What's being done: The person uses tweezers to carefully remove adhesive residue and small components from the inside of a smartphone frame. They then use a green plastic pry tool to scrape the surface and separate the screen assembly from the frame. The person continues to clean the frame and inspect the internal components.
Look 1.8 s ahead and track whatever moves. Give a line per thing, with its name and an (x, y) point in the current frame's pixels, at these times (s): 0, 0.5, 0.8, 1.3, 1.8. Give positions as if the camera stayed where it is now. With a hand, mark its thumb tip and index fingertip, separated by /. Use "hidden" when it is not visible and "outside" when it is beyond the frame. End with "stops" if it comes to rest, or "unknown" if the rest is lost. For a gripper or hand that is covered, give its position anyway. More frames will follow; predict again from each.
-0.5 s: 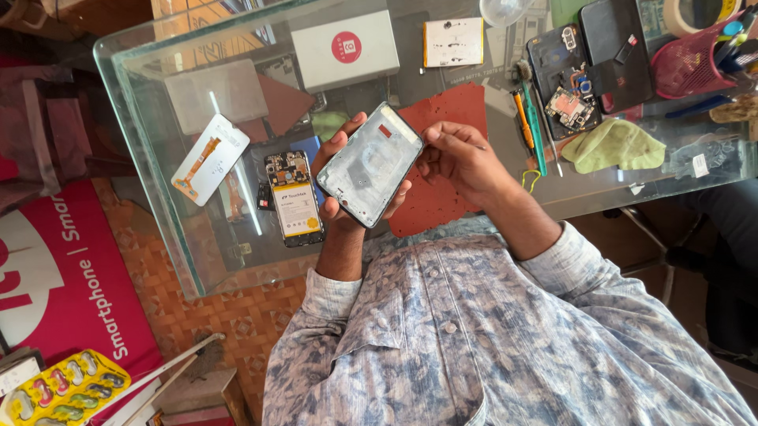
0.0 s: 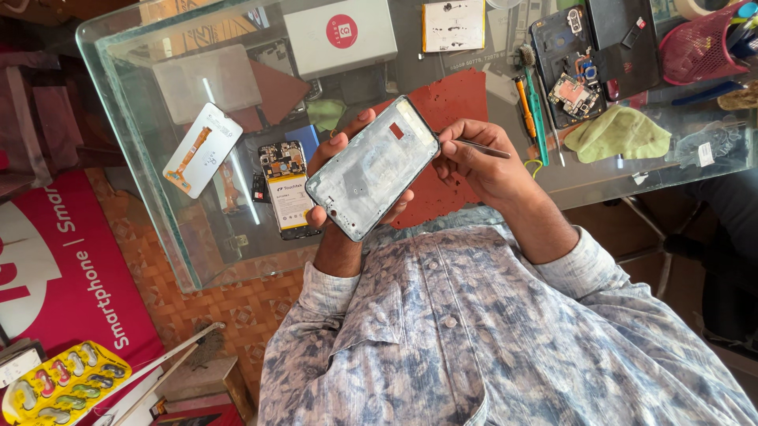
smartphone frame: (373, 168) (377, 177) (395, 181) (392, 182) (390, 130)
left hand: (318, 216)/(341, 141) (321, 229)/(350, 155) (356, 242)/(376, 163) (345, 239)/(370, 162) (392, 157)/(346, 103)
right hand: (451, 143)/(445, 144) (455, 149)/(450, 150) (453, 149)/(451, 152) (458, 149)/(456, 152) (480, 133)/(471, 131)

